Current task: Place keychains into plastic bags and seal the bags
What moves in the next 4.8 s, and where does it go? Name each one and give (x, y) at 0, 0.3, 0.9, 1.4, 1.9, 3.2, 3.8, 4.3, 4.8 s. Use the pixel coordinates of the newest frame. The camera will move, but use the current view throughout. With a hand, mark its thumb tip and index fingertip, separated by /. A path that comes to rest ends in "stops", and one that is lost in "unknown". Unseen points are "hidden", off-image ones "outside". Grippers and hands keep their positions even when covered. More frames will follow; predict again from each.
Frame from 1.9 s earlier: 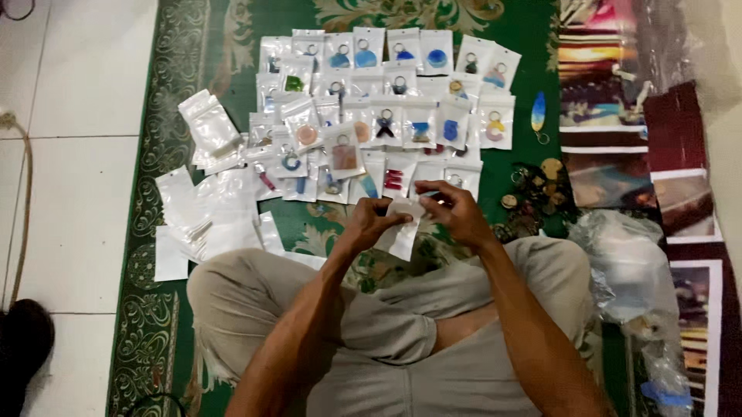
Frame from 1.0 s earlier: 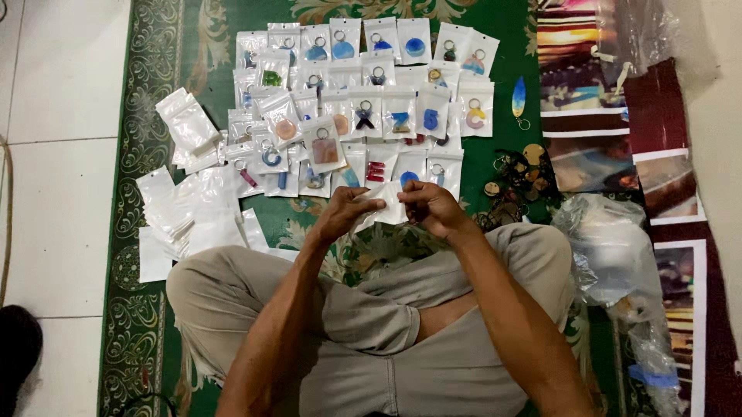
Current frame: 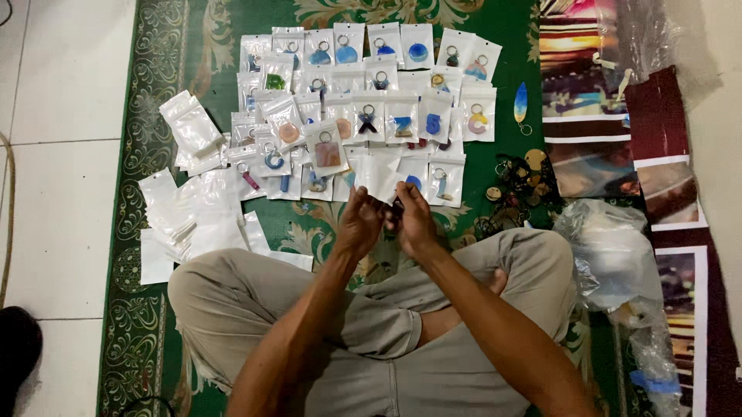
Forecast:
white plastic zip bag: (377, 175) (378, 172) (365, 188) (362, 187) (367, 188) (358, 180) (349, 178) (370, 178) (392, 189)
left hand: (363, 185)/(377, 184) (379, 200)/(370, 176) (387, 200)/(376, 164) (380, 224)/(391, 195) (389, 185)/(384, 194) (379, 178)/(374, 182) (389, 205)/(388, 187) (391, 192)/(389, 203) (408, 204)/(401, 211)
right hand: (398, 181)/(397, 194) (402, 184)/(400, 197) (395, 182)/(398, 203) (391, 190)/(396, 203) (394, 190)/(396, 191) (378, 204)/(377, 201) (379, 247)/(372, 214) (508, 132)/(508, 132) (515, 125)/(526, 123)

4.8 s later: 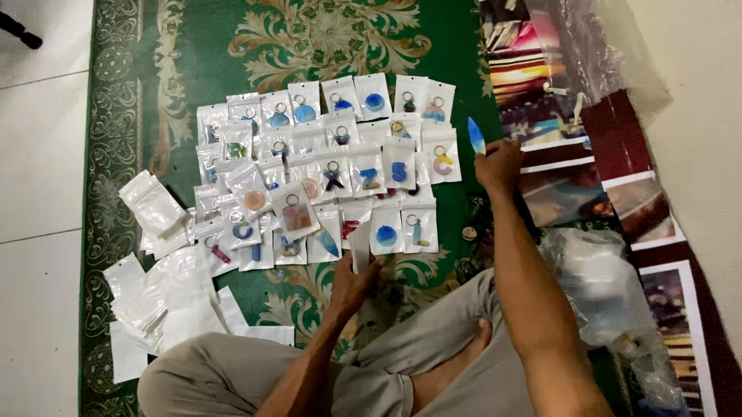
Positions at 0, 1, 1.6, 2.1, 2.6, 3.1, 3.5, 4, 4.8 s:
white plastic zip bag: (361, 246) (275, 153) (282, 150) (269, 144) (284, 154) (289, 157) (276, 150) (283, 151) (299, 161)
blue and yellow surfboard keychain: (477, 137) (311, 147) (311, 139) (309, 128) (321, 135) (319, 128) (305, 131) (300, 128) (306, 129)
left hand: (378, 259)/(373, 266) (324, 170)/(324, 155) (327, 159)/(320, 148) (309, 156)/(313, 139) (306, 157)/(321, 148) (303, 161)/(310, 154) (322, 157)/(315, 154) (332, 160)/(321, 147) (317, 165)/(323, 157)
right hand: (477, 157)/(488, 153) (357, 158)/(358, 178) (357, 146)/(351, 155) (354, 162)/(354, 148) (356, 156)/(365, 149) (357, 153)/(364, 146) (339, 165)/(347, 158) (335, 162)/(338, 157) (331, 172)/(328, 159)

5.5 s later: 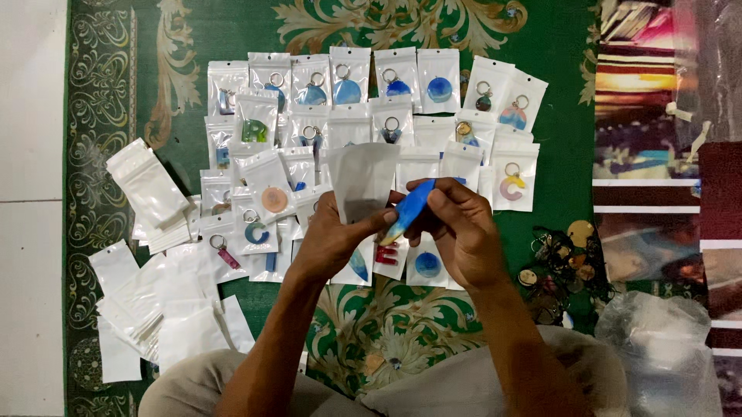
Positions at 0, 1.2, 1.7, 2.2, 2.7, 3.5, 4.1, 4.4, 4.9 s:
white plastic zip bag: (363, 182) (332, 172) (366, 177) (335, 167) (342, 169) (340, 169) (361, 171) (351, 171) (360, 175)
blue and yellow surfboard keychain: (408, 211) (409, 248) (421, 248) (411, 250) (416, 243) (422, 237) (409, 228) (410, 225) (382, 237)
left hand: (398, 218)/(391, 204) (388, 207)/(378, 183) (400, 220)/(393, 201) (374, 188)/(374, 183) (376, 193)/(381, 188) (378, 203)/(382, 173) (381, 203)/(381, 193) (385, 197)/(384, 199) (393, 200)/(393, 202)
right hand: (431, 194)/(410, 185) (401, 211)/(397, 205) (405, 208)/(404, 202) (390, 225)/(383, 217) (395, 214)/(395, 222) (409, 207)/(398, 193) (403, 210)/(389, 201) (405, 211)/(401, 195) (392, 220)/(390, 207)

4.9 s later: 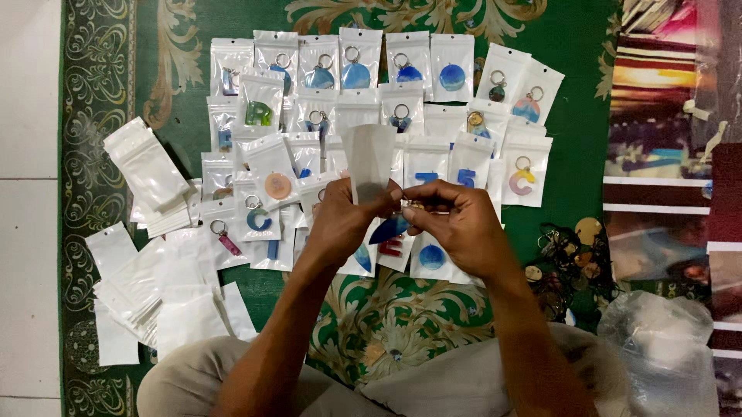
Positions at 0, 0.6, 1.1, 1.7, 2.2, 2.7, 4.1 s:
white plastic zip bag: (370, 163) (316, 159) (338, 171) (356, 174) (369, 174) (377, 176) (378, 187)
blue and yellow surfboard keychain: (391, 228) (405, 187) (368, 189) (361, 189) (367, 181) (371, 183) (373, 190)
left hand: (403, 190)/(403, 193) (342, 155)/(342, 131) (384, 182)/(370, 137) (402, 176)/(417, 159) (398, 191)/(410, 193) (391, 172)/(389, 144) (394, 178)/(400, 174)
right hand: (402, 211)/(400, 197) (440, 181)/(444, 179) (410, 195)/(413, 189) (404, 200)/(420, 187) (399, 193)/(418, 186) (403, 198)/(406, 188) (408, 200)/(431, 183)

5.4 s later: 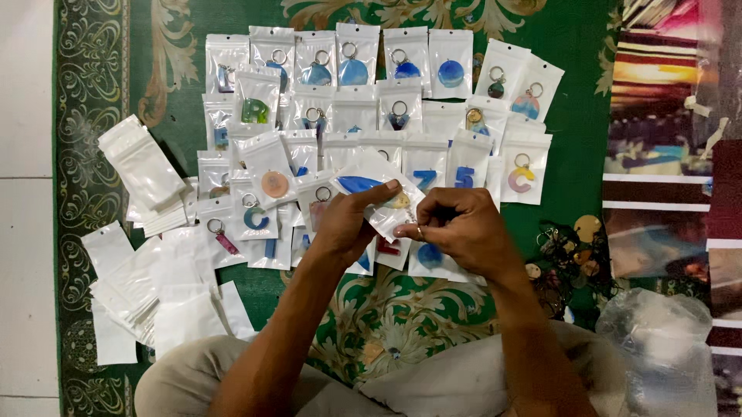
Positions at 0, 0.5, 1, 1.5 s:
right hand: (399, 228)/(420, 227) (399, 225)/(428, 210) (396, 230)/(418, 194) (406, 219)/(424, 198)

